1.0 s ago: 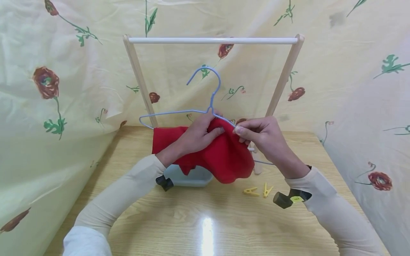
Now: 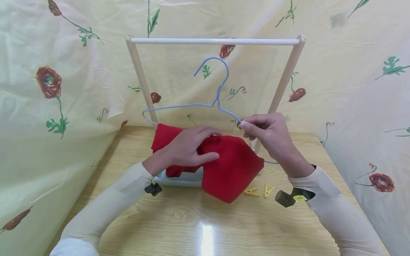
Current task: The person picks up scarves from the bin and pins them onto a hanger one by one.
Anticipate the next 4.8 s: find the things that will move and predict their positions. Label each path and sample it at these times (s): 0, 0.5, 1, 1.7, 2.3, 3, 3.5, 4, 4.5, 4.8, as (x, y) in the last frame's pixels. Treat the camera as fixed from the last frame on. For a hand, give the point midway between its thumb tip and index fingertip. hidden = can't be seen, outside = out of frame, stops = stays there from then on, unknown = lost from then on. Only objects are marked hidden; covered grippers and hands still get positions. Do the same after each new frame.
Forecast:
blue wire hanger: (217, 103) (217, 104) (216, 105) (220, 100) (227, 85) (223, 88) (223, 92) (225, 91) stops
red scarf: (214, 165) (211, 158) (211, 158) (210, 155) (220, 158) (223, 152) (222, 155) (223, 154) (223, 157) (226, 158)
left hand: (226, 147) (206, 146) (208, 148) (203, 130) (208, 155) (194, 131) (178, 123) (190, 129) (193, 133) (197, 134)
right hand: (246, 126) (246, 126) (245, 127) (246, 123) (255, 107) (253, 112) stops

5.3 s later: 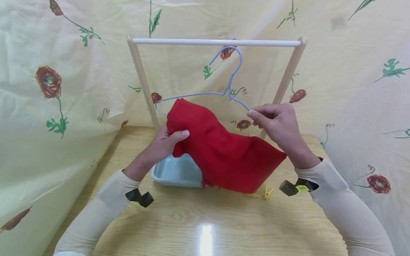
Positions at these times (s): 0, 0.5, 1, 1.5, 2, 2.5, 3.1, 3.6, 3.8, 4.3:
blue wire hanger: (228, 91) (232, 86) (231, 88) (230, 90) (228, 93) (229, 93) (229, 91) (228, 86) (223, 87) (220, 91)
red scarf: (221, 151) (220, 150) (221, 152) (219, 156) (218, 159) (212, 149) (217, 152) (220, 154) (220, 156) (219, 163)
left hand: (198, 131) (188, 134) (185, 132) (185, 133) (185, 131) (180, 123) (176, 123) (191, 129) (222, 142) (250, 149)

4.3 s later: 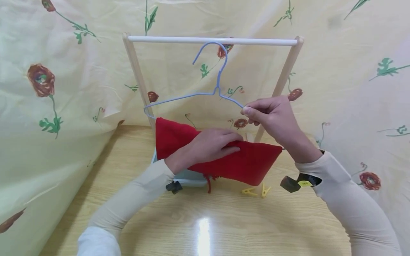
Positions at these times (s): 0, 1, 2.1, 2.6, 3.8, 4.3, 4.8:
blue wire hanger: (217, 90) (215, 93) (224, 94) (222, 96) (220, 105) stops
left hand: (248, 148) (241, 148) (209, 139) (205, 143) (190, 114) (187, 120) (183, 117)
right hand: (250, 111) (248, 113) (255, 114) (254, 114) (252, 122) stops

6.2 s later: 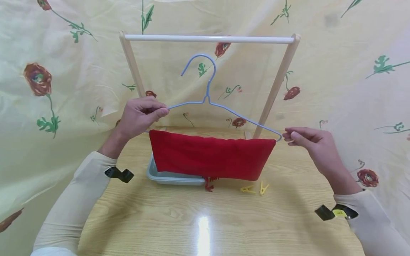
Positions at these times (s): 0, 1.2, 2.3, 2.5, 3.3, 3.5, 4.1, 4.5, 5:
yellow clothespin: (263, 188) (263, 188) (260, 186) (260, 185) (263, 178) (265, 178) (268, 176) (273, 171) (278, 162)
right hand: (294, 133) (277, 180) (267, 182) (265, 181) (268, 180) (270, 178) (275, 177) (282, 172) (290, 162)

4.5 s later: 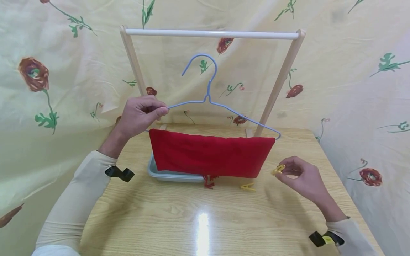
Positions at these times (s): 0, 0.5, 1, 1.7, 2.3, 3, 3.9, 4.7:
blue wire hanger: (208, 98) (208, 97) (209, 96) (209, 92) (211, 90) (208, 82) (210, 80) (211, 81)
red scarf: (209, 155) (209, 154) (210, 153) (209, 150) (211, 151) (211, 147) stops
yellow clothespin: (278, 170) (285, 161) (269, 149) (229, 136) (197, 122) (179, 116) (166, 117) (158, 123)
left hand: (173, 112) (173, 110) (175, 110) (175, 108) (177, 106) (175, 101) (177, 99) (178, 101)
right hand: (285, 171) (293, 161) (279, 148) (237, 136) (204, 120) (186, 113) (173, 110) (167, 112)

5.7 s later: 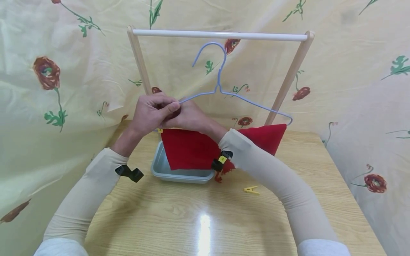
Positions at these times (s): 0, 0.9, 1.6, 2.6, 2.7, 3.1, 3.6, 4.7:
yellow clothespin: (160, 130) (156, 125) (157, 124) (155, 123) stops
yellow clothespin: (251, 190) (251, 190) (251, 190) (251, 190) (251, 190) (251, 190) (251, 189) (260, 187)
left hand: (185, 106) (180, 105) (180, 102) (178, 104) stops
right hand: (165, 120) (181, 119) (230, 126) (265, 175) (265, 178) (263, 185) (260, 189) (268, 184)

